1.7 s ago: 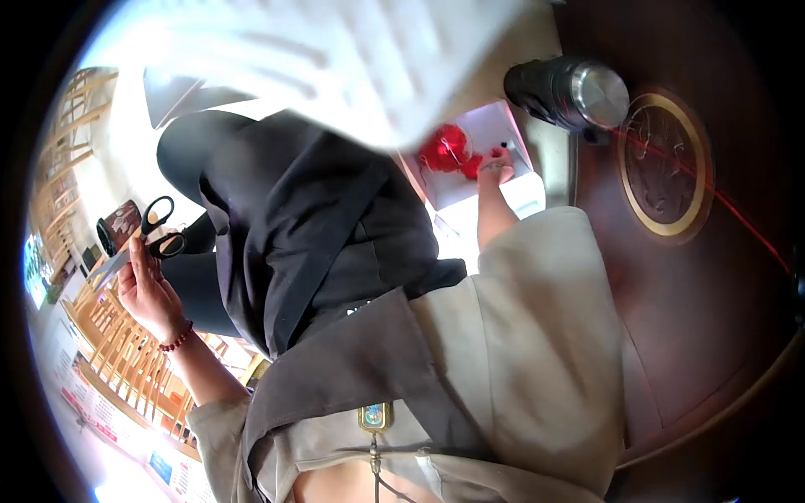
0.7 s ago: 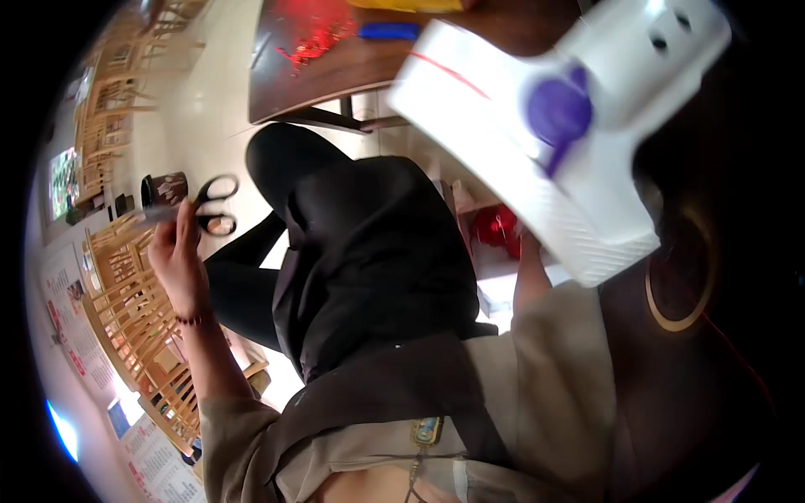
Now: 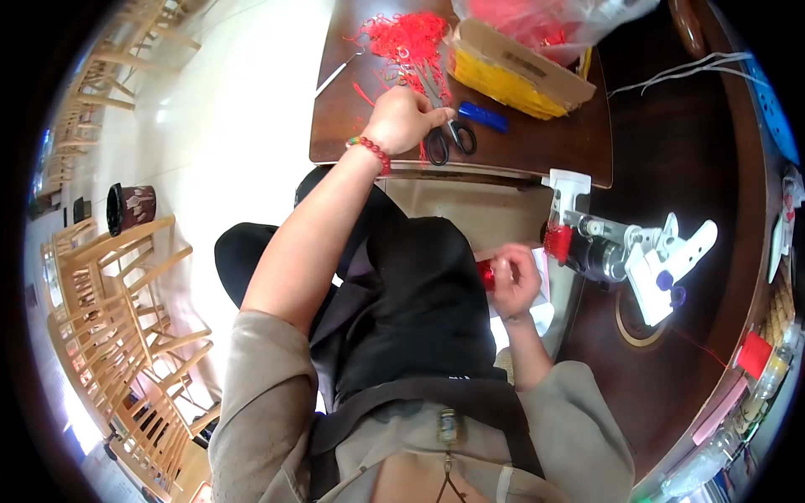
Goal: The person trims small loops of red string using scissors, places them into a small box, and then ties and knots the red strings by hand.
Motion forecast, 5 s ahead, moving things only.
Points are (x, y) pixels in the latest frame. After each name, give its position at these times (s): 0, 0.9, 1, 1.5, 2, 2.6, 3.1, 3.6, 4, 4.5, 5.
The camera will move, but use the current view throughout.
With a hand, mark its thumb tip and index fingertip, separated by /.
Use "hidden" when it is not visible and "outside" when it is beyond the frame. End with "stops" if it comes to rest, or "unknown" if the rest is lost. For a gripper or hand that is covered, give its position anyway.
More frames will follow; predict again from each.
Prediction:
black-handled scissors: (440, 116) hidden hidden hidden hidden (291, 113) stops
small red string loop: (507, 268) (292, 69) (284, 70) (284, 87) (278, 85) (280, 87) (284, 88) (280, 85) (278, 90) (271, 95) (272, 95)
left hand: (453, 116)/(427, 125) (275, 81)/(281, 74) (274, 84)/(276, 75) (278, 95)/(279, 88) (272, 92)/(278, 94) (269, 91)/(276, 95) (278, 92)/(285, 98) (271, 96)/(280, 101) stops
right hand: (501, 255)/(501, 255) (298, 62)/(299, 53) (288, 62)/(289, 53) (289, 81)/(288, 73) (284, 81)/(279, 72) (289, 81)/(289, 72) (288, 84)/(290, 72) (289, 74)/(291, 64) (287, 83)/(283, 76) (282, 94)/(272, 88) (281, 90)/(274, 80)

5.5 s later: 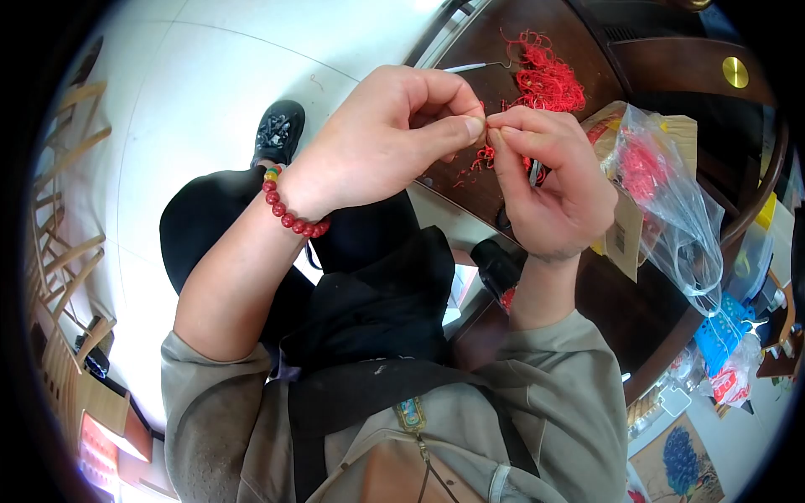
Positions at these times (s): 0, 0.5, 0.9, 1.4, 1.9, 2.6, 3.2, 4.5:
small red string loop: (487, 123) (482, 122) (484, 127) (493, 127) (469, 99) (471, 112) (478, 117) (481, 124)
left hand: (482, 130)/(478, 137) (474, 134)/(466, 138) (475, 137)/(470, 140) (468, 133)/(463, 132) (449, 109)/(450, 110) (454, 123)/(449, 118) (463, 126)/(460, 127) (465, 134)/(466, 130)
right hand: (503, 133)/(515, 133) (488, 137)/(508, 128) (494, 135)/(516, 128) (515, 132)/(539, 129) (501, 102)/(505, 99) (482, 123)/(487, 112) (484, 122)/(480, 117) (483, 131)/(492, 123)

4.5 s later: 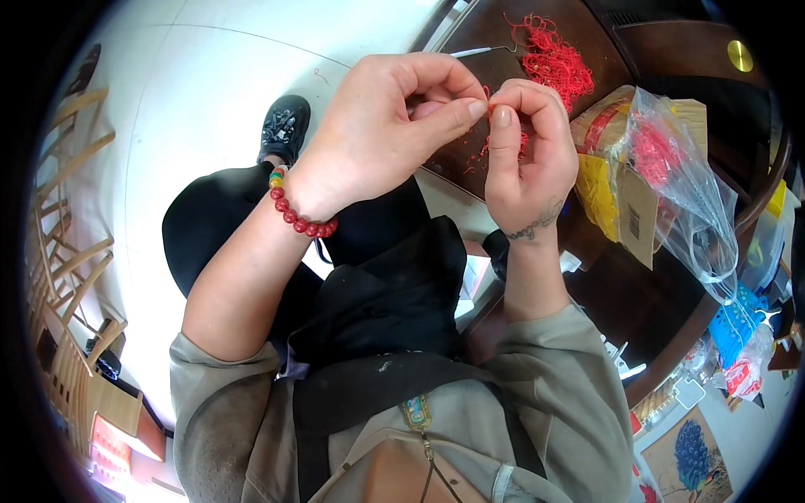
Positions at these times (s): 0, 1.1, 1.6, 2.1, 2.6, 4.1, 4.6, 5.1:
small red string loop: (488, 103) (479, 123) (499, 112) (509, 90) (471, 118) (533, 179) (554, 205) (550, 190)
left hand: (473, 114)/(473, 110) (472, 112)/(480, 128) (482, 117)/(485, 127) (484, 111)/(496, 96) (467, 102)/(473, 97) (492, 73)/(486, 66) (503, 36)/(503, 31) (557, 63)/(569, 39)
right hand: (490, 110)/(500, 103) (505, 114)/(489, 99) (526, 104)/(509, 89) (510, 105)/(507, 79) (480, 121)/(482, 104) (545, 158)/(542, 151) (571, 192)/(570, 184) (558, 179)/(556, 173)

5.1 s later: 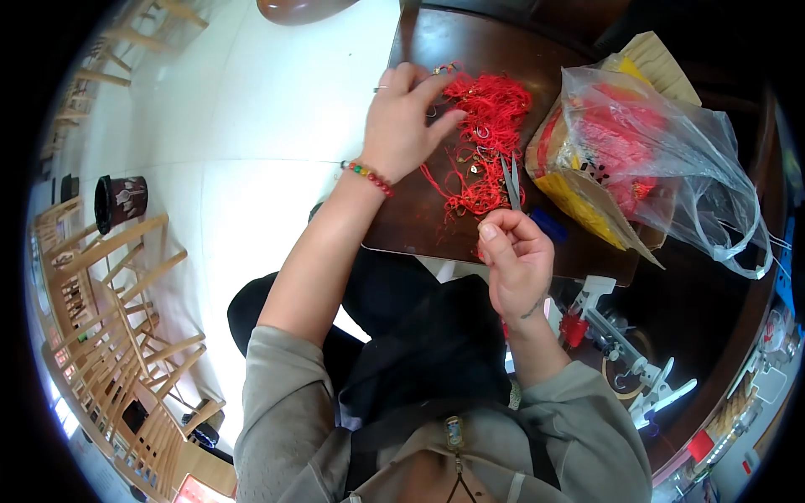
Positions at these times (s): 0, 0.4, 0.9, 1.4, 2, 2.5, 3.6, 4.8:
small red string loop: (481, 241) (473, 249) (468, 249) (470, 248) (442, 210) (340, 180) (316, 173) (307, 185)
small gold bead: hidden hidden hidden hidden (399, 143) (316, 148) (300, 153) (299, 168)
left hand: (455, 110)/(450, 80) (501, 140)/(513, 130) (432, 77)/(438, 58) (440, 124)/(442, 114) (386, 139)/(419, 138) (310, 154)/(327, 170) (290, 158)/(323, 143) (284, 178)/(280, 138)
right hand: (485, 227)/(483, 222) (478, 230)/(476, 225) (475, 234)/(474, 231) (478, 231)/(476, 227) (452, 201)/(454, 192) (342, 185)/(349, 175) (318, 187)/(330, 177) (300, 192)/(321, 187)

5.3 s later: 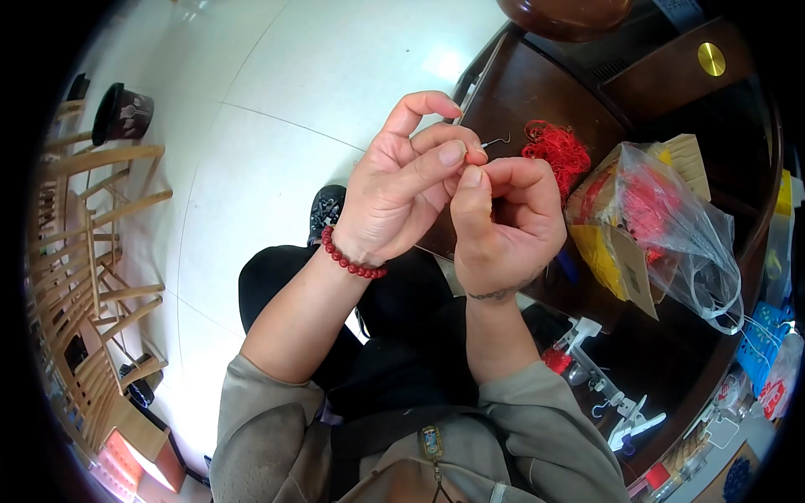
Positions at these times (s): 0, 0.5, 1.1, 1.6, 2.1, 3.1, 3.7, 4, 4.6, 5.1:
left hand: (450, 149)/(451, 106) (450, 149)/(442, 95) (449, 148)/(429, 88) (450, 146)/(433, 93) (441, 139)/(426, 100) (454, 150)/(442, 124) (446, 149)/(429, 124) (441, 145)/(420, 114) stops
right hand: (463, 170)/(482, 175) (465, 170)/(481, 174) (466, 162)/(474, 160) (472, 156)/(479, 150) (493, 155)/(470, 153) (465, 159)/(483, 151) (460, 157)/(477, 153) (456, 159)/(472, 149) (457, 167)/(470, 148) (460, 160)/(466, 151)

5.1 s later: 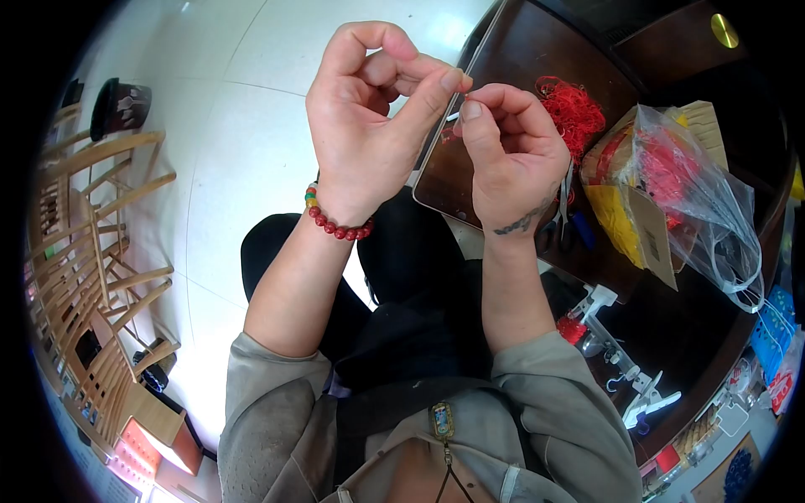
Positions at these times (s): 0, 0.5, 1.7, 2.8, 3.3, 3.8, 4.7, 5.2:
small red string loop: (462, 103) (461, 107) (508, 139) (496, 149) (493, 154) (493, 142) stops
small gold bead: (463, 78) (464, 78) (509, 127) (498, 137) (498, 137) (495, 131) (492, 130) (490, 135)
left hand: (441, 81)/(414, 50) (441, 81)/(418, 50) (491, 127)/(505, 123) (487, 136)/(497, 132) (485, 136)/(495, 131) (487, 130)/(487, 126) (485, 133)/(478, 126) (479, 128)/(488, 132)
right hand: (465, 104)/(471, 95) (474, 106)/(467, 96) (517, 148)/(507, 137) (500, 143)/(506, 138) (502, 143)/(506, 137) (493, 143)/(503, 134) (490, 139)/(499, 133) (495, 144)/(501, 130)

